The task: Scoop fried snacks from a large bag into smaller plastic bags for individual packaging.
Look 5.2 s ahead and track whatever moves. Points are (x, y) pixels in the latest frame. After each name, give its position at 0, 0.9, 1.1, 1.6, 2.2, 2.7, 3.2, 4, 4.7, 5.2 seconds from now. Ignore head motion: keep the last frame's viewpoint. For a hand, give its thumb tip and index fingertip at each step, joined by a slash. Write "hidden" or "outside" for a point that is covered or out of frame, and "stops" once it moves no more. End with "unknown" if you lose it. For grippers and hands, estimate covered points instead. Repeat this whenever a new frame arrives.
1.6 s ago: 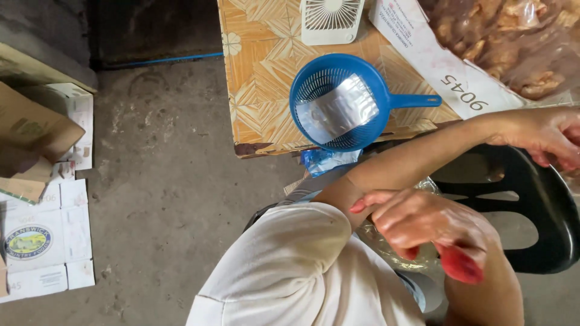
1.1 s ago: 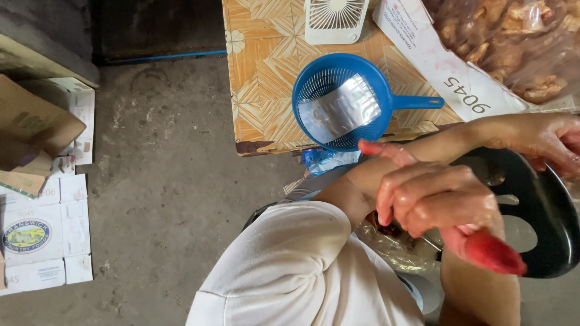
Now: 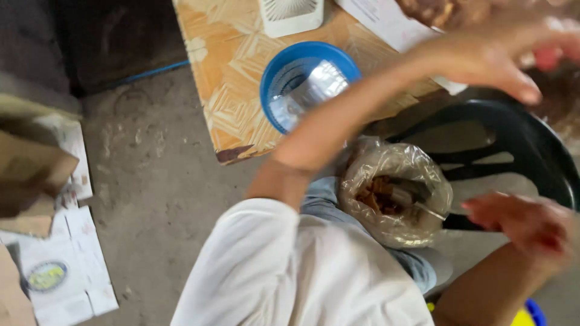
metal scoop: (407, 198) (414, 185) (395, 187) (389, 182) (390, 180) (380, 184) (390, 197) (396, 191) (387, 199) (404, 195)
small clear plastic bag: (313, 91) (313, 91) (313, 91) (311, 90) (292, 90) (302, 70) (302, 19) (393, 157) (393, 156) (392, 165)
left hand: (527, 103)/(562, 60) (291, 118)/(294, 105) (299, 134)/(318, 79) (294, 124)/(299, 117) (304, 63)/(301, 66) (317, 41)/(317, 42) (319, 6)/(314, 14) (430, 167)/(430, 171) (435, 167)/(433, 161) (424, 176)/(425, 175)
right hand: (508, 217)/(488, 216) (418, 197)/(423, 190) (411, 195)/(411, 190) (405, 192)/(403, 182) (403, 190)/(400, 181) (393, 195)/(392, 187) (390, 200)/(405, 181) (416, 207)/(414, 199) (421, 195)/(416, 187) (423, 204)/(422, 198)

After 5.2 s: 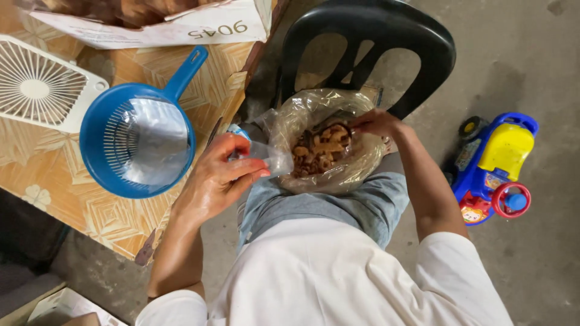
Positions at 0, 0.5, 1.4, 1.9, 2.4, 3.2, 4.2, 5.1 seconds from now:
metal scoop: (333, 139) (350, 132) (352, 119) (353, 118) (348, 119) (325, 143) stops
small clear plastic bag: (270, 152) (296, 163) (315, 155) (326, 149) (324, 149) (313, 124) (302, 155) (288, 112)
left hand: (266, 170)/(266, 168) (294, 158)/(293, 154) (322, 154)/(323, 147) (342, 142)/(344, 134) (333, 139)/(332, 133) (323, 139)/(326, 91) (303, 153)/(319, 139) (288, 104)/(288, 107)
right hand: (354, 132)/(350, 127) (375, 134)/(374, 127) (382, 110)/(375, 102) (375, 94)/(371, 98) (364, 98)/(360, 103) (322, 127)/(326, 125) (343, 129)/(340, 114) (366, 126)/(361, 104)

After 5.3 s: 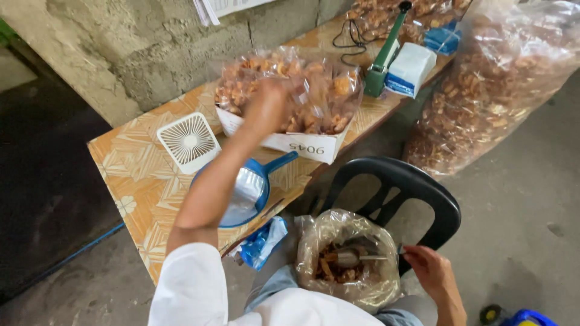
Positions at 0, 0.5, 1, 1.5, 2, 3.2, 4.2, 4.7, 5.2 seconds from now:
metal scoop: (350, 257) (350, 257) (348, 254) (346, 253) (355, 234) (332, 277) (355, 256) (363, 255) (384, 222)
small clear plastic bag: (306, 98) (279, 72) (279, 64) hidden hidden hidden hidden hidden hidden
small clear plastic bag: (243, 193) (243, 193) (243, 193) (243, 193) (236, 196) (250, 182) (262, 195) (327, 205) (347, 244)
left hand: (288, 102)/(303, 100) (266, 76)/(284, 73) (280, 87)/(277, 50) (223, 239)/(234, 203) (216, 229)/(222, 222) (238, 168)/(242, 175) (270, 186)/(264, 190) (326, 205)/(323, 204) (346, 241)/(346, 235)
right hand: (407, 255)/(404, 249) (397, 259)/(391, 254) (370, 259)/(366, 249) (362, 252)/(363, 246) (368, 240)/(364, 232) (344, 278)/(341, 274) (374, 263)/(369, 256) (385, 263)/(381, 256) (411, 228)/(405, 218)

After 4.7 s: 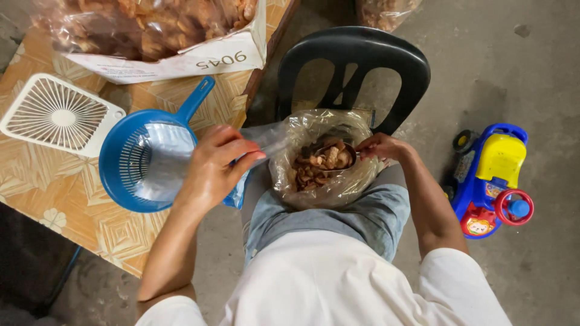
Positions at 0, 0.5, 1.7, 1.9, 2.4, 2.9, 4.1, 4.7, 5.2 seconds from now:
metal scoop: (336, 157) (346, 119) (340, 141) (356, 138) (362, 134) (355, 136) (310, 151) (333, 151) (318, 175)
small clear plastic bag: (267, 142) (315, 156) (306, 170) (310, 121) outside outside hidden hidden hidden
small clear plastic bag: (166, 161) (166, 161) (166, 161) (166, 161) (166, 161) (166, 161) (162, 152) (159, 157) (166, 143)
left hand: (262, 150)/(258, 151) (312, 155)/(310, 149) (310, 172)/(308, 167) (293, 128)/(297, 123) outside outside (175, 209)/(173, 185) (136, 174)/(139, 171) (142, 150)/(140, 146)
right hand: (359, 155)/(355, 148) (377, 113)/(368, 104) (361, 129)/(362, 126) (383, 138)/(379, 131) (393, 141)/(388, 134) (383, 141)/(378, 133) (328, 148)/(323, 144) (359, 147)/(346, 147) (331, 171)/(325, 143)

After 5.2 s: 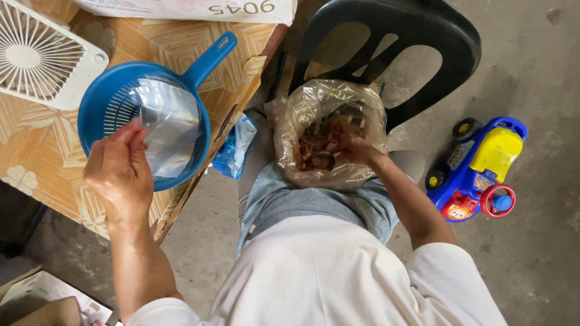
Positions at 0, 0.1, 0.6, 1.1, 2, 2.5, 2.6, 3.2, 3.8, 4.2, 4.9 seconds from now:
metal scoop: (323, 158) (323, 158) (317, 157) (331, 143) (366, 122) (370, 121) (372, 117) (351, 128) (343, 136) (395, 121) (381, 129)
small clear plastic bag: (168, 122) (168, 118) (181, 159) (249, 201) (310, 158) (330, 150) (335, 146) (328, 150) (319, 159) (317, 79) outside
left hand: (138, 131)/(136, 126) (146, 129)/(139, 126) (147, 174)/(140, 167) (225, 225)/(235, 213) (310, 166)/(308, 161) (339, 151)/(340, 146) (345, 146)/(346, 141) (342, 148)/(337, 145) (328, 163)/(319, 160) (319, 79)/(333, 104) outside
right hand: (337, 155)/(336, 124) (339, 159)/(339, 117) (336, 157)/(328, 153) (359, 140)/(349, 134) (398, 127)/(393, 116) (407, 112)/(397, 102) (402, 106)/(394, 100) (370, 119)/(372, 115) (373, 129)/(366, 130) (434, 132)/(424, 124) (421, 139)/(409, 131)

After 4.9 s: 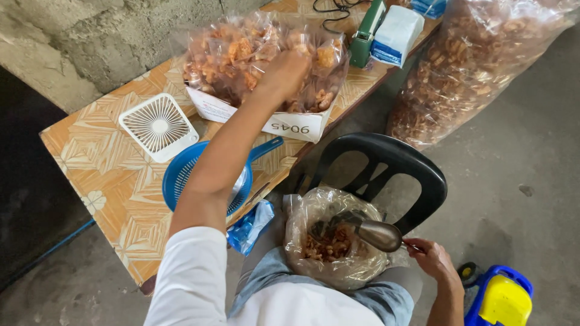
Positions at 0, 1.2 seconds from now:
metal scoop: (380, 235) (370, 222)
left hand: (291, 69)/(297, 78) (328, 216)/(316, 201)
right hand: (413, 249)/(403, 241) (372, 243)/(394, 241)

